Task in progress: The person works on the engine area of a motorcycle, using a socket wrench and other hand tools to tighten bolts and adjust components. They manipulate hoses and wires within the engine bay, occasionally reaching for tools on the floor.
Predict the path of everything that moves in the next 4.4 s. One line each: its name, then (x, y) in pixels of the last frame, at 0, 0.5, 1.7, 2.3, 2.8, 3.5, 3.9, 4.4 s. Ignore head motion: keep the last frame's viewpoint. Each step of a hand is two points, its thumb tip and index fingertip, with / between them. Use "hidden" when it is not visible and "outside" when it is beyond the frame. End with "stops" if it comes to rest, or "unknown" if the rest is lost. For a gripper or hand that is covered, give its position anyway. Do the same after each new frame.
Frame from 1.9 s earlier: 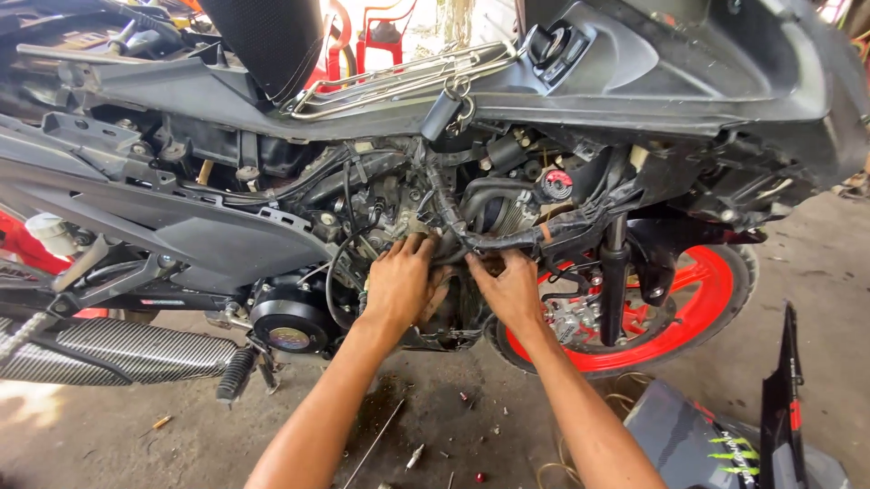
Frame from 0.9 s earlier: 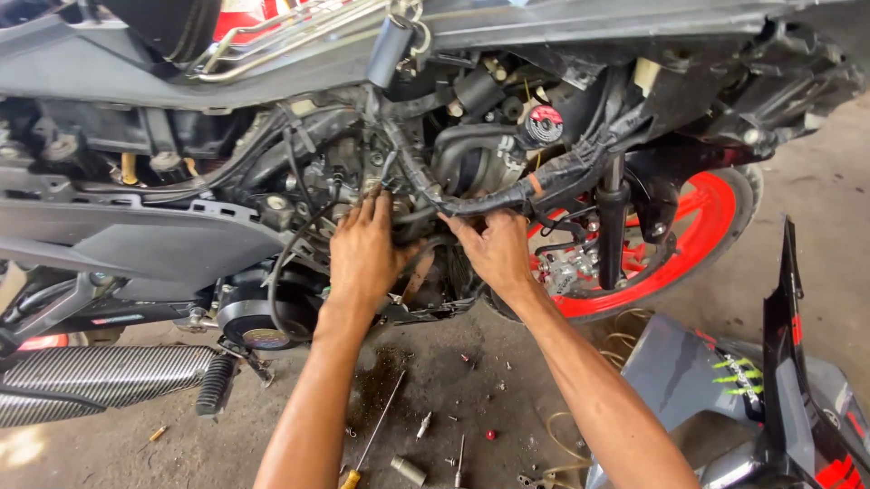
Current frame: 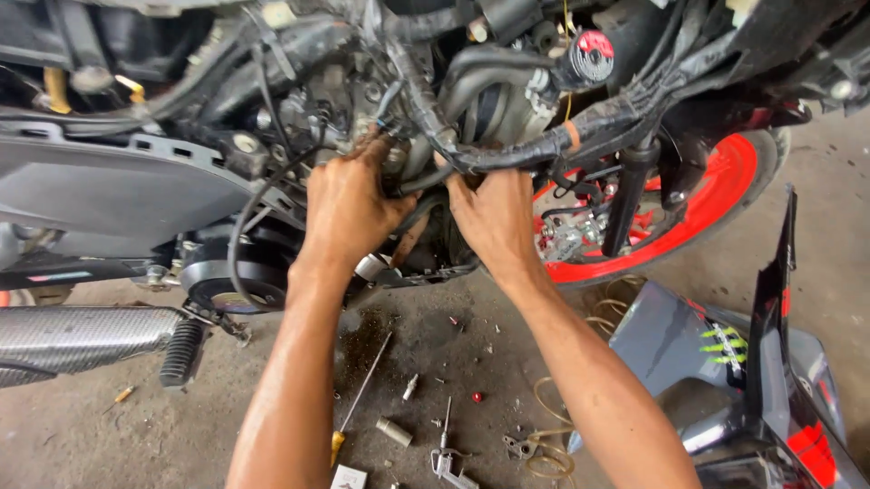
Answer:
left hand: (410, 201)/(390, 149) (416, 189)/(395, 141) (416, 198)/(394, 134) (417, 197)/(395, 132) (421, 203)/(396, 136) (419, 196)/(400, 149) (419, 204)/(401, 153) (413, 206)/(391, 156)
right hand: (440, 158)/(455, 160) (442, 160)/(447, 153) (460, 136)/(458, 131) (466, 152)/(470, 139) (486, 146)/(492, 127) (446, 163)/(467, 209) (449, 169)/(463, 171) (458, 181)/(473, 166)

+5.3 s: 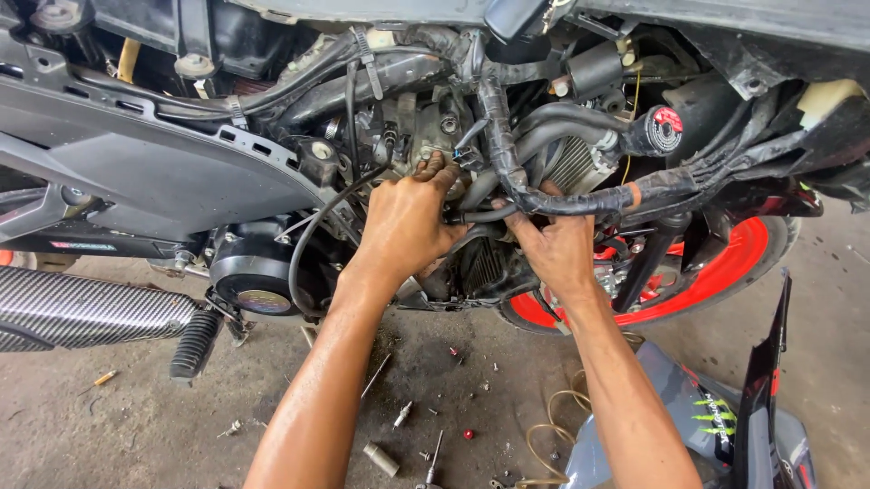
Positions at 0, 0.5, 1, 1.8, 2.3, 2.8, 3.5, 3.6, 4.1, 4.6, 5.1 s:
right hand: (492, 197)/(513, 202) (492, 188)/(507, 193) (488, 204)/(518, 197) (492, 197)/(518, 211) (493, 186)/(518, 211) (489, 221)/(519, 211) (492, 204)/(516, 201) (501, 199)/(520, 217) (497, 228)/(521, 212) (503, 208)/(513, 204) (501, 208)/(518, 194)

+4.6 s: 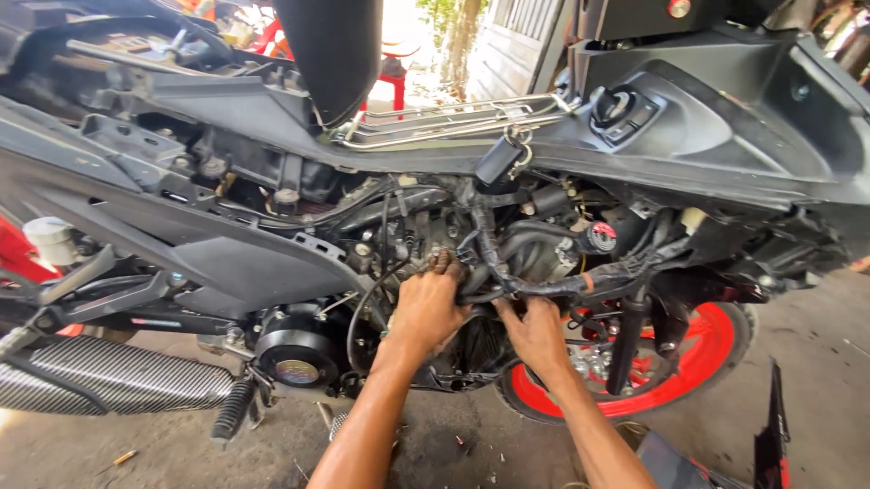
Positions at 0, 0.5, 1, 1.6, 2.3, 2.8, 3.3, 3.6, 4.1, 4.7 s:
left hand: (468, 311)/(456, 274) (468, 312)/(455, 273) (465, 313)/(454, 274) (470, 312)/(454, 272) (460, 309)/(455, 277) (456, 322)/(444, 279) (449, 309)/(437, 272) (462, 312)/(448, 268) (466, 309)/(453, 265) (468, 311)/(459, 269)
right hand: (494, 291)/(503, 289) (493, 291)/(506, 281) (487, 292)/(504, 293) (492, 292)/(505, 296) (498, 315)/(502, 306) (490, 301)/(504, 298) (498, 316)/(506, 300) (830, 323)/(759, 307) outside/(817, 286) (517, 348)/(527, 341)

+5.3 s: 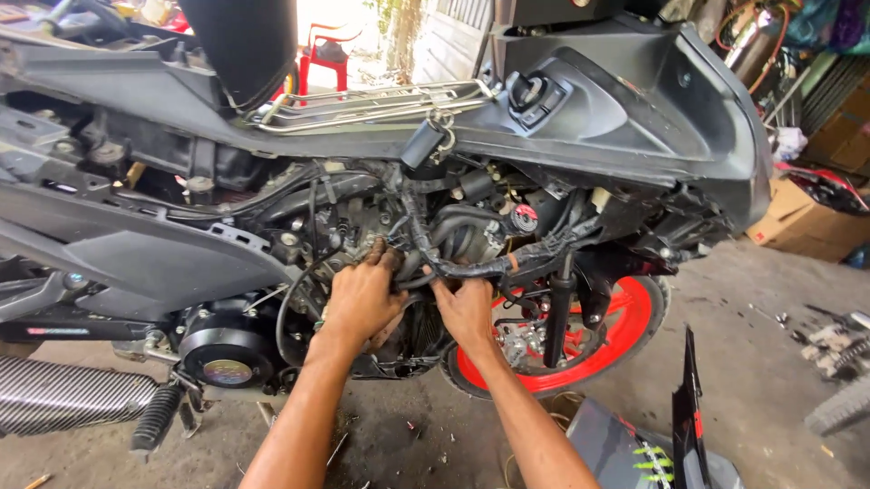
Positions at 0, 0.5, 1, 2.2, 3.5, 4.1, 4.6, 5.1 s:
right hand: (431, 274)/(441, 268) (425, 271)/(442, 265) (421, 273)/(435, 263) (428, 272)/(445, 288) (429, 284)/(447, 280) (429, 278)/(441, 263) (427, 281)/(445, 282) (433, 280)/(443, 264)

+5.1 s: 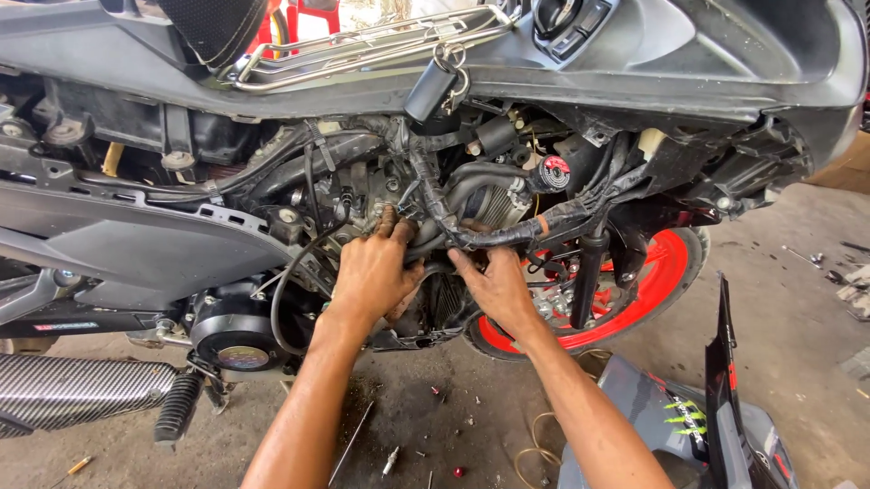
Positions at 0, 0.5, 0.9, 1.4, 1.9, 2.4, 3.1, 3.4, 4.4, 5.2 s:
left hand: (419, 268)/(407, 233) (420, 268)/(406, 232) (418, 266)/(405, 231) (420, 267)/(406, 229) (420, 267)/(406, 224) (420, 268)/(404, 219) (422, 267)/(404, 215) (421, 267)/(402, 215) (426, 272)/(407, 225) (424, 265)/(405, 226)

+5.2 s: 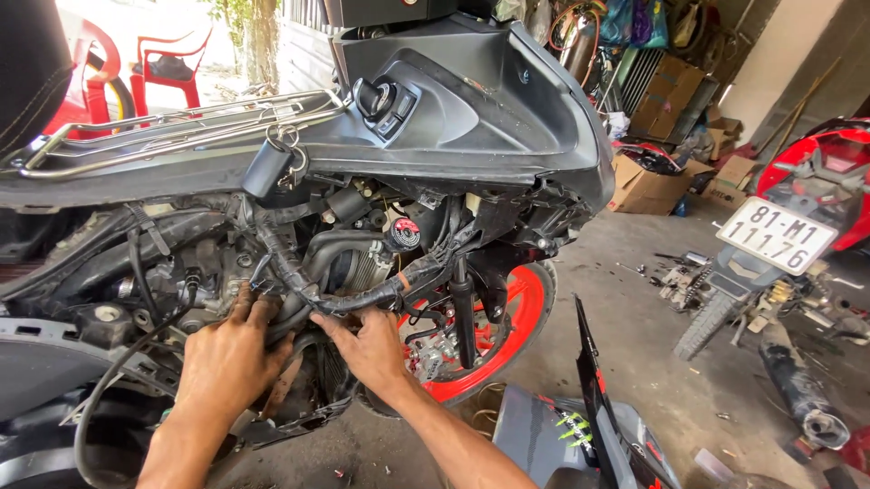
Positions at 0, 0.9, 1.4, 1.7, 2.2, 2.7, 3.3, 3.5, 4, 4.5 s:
right hand: (315, 317)/(322, 308) (315, 312)/(326, 310) (314, 317)/(329, 307) (311, 320)/(329, 296) (320, 309)/(333, 310) (320, 309)/(333, 313) (323, 324)/(329, 297) (314, 317)/(341, 339) (315, 315)/(336, 314) (321, 311)/(334, 306)

